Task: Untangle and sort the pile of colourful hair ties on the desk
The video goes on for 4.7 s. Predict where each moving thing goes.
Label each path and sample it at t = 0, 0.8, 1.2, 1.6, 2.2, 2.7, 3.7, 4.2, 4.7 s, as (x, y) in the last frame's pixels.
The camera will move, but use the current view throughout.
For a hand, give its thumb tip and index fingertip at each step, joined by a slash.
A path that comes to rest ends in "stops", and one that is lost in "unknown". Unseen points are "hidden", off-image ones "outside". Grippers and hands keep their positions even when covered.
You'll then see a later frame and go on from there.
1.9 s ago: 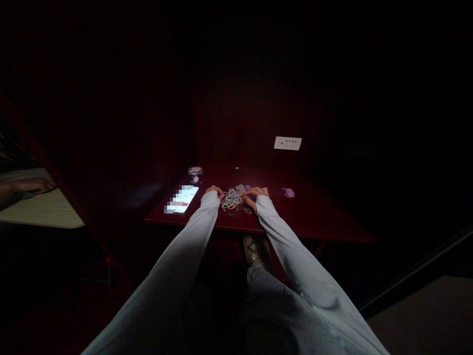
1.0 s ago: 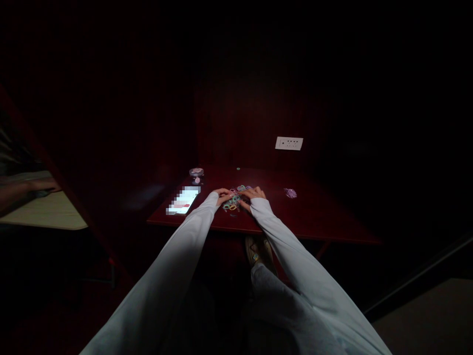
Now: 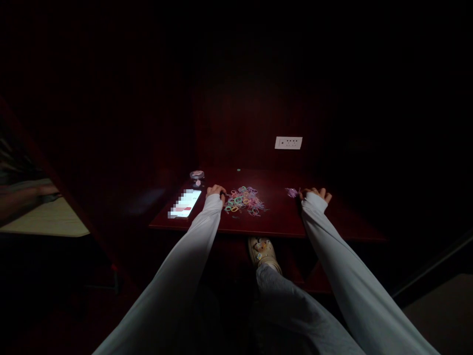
left hand: (221, 196)/(226, 195) (225, 196)/(227, 195) (224, 196)/(225, 197) (224, 194)/(224, 195) (225, 198)/(227, 198) (227, 199)/(228, 197) (231, 192)/(230, 193) (239, 194)/(239, 194) (240, 195)/(240, 195)
right hand: (300, 191)/(300, 195) (291, 190)/(292, 193) (289, 190)/(290, 193) (281, 190)/(280, 193) (278, 190)/(277, 194) (277, 189)/(277, 197) (259, 190)/(258, 196) (245, 186)/(244, 193) (245, 188)/(245, 195)

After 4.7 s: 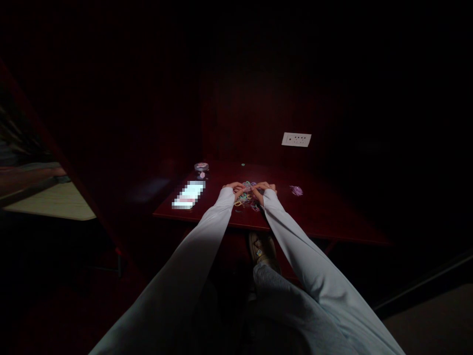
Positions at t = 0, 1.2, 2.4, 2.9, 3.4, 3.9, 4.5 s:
purple hair tie: (253, 184) (254, 185) (253, 184) (255, 185) (296, 189) hidden hidden
left hand: (245, 190)/(245, 190) (243, 186)/(244, 190) (244, 188)/(245, 190) (241, 183)/(242, 189) (229, 175)/(234, 184) (226, 181)/(230, 185) (237, 180)/(238, 193)
right hand: (250, 183)/(249, 191) (257, 181)/(250, 189) (252, 182)/(250, 187) (257, 181)/(256, 188) (299, 182)/(300, 193) (276, 187)/(276, 193) (259, 187)/(262, 201)

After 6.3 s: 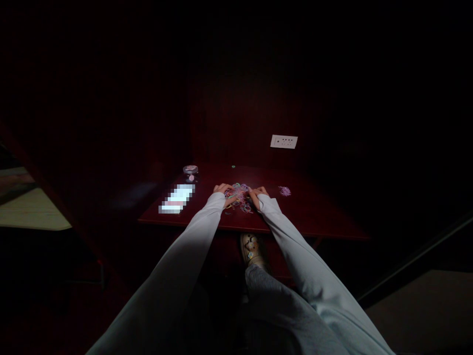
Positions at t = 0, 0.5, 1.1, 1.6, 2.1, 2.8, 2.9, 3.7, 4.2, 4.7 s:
left hand: (234, 196)/(233, 192) (236, 199)/(236, 191) (229, 194)/(232, 191) (230, 192)/(232, 191) (235, 200)/(233, 192) (230, 195)/(230, 193) (229, 193)/(230, 192) (227, 191)/(227, 189) stops

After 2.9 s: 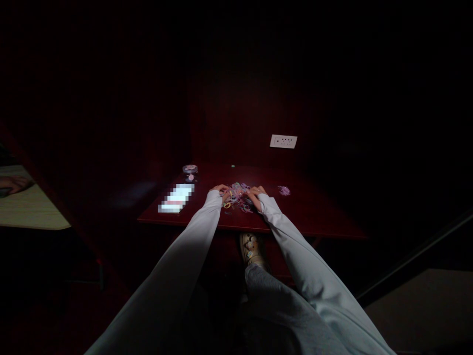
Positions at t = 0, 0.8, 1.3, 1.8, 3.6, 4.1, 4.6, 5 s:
right hand: (246, 190)/(242, 197) (246, 191)/(243, 197) (246, 190)/(242, 197) (244, 192)/(237, 194) (243, 191)/(237, 200) (243, 192)/(236, 200) (244, 191)/(238, 200) (249, 186)/(248, 205)

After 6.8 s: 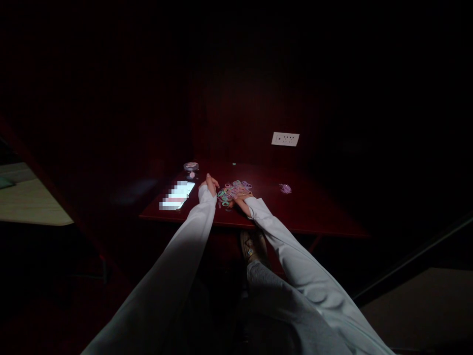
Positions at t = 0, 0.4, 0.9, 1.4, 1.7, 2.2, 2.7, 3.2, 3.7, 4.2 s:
left hand: (207, 171)/(217, 187) (218, 184)/(220, 187) (223, 186)/(226, 188) (225, 186)/(227, 189) (225, 187)/(227, 188) stops
right hand: (234, 194)/(225, 204) (253, 180)/(246, 185) (245, 186)/(245, 182) (243, 179)/(240, 180) (238, 183)/(233, 184) (240, 185)/(232, 184) (234, 196)/(232, 188) (241, 190)/(239, 188) (244, 183)/(244, 185) (247, 184)/(247, 187)

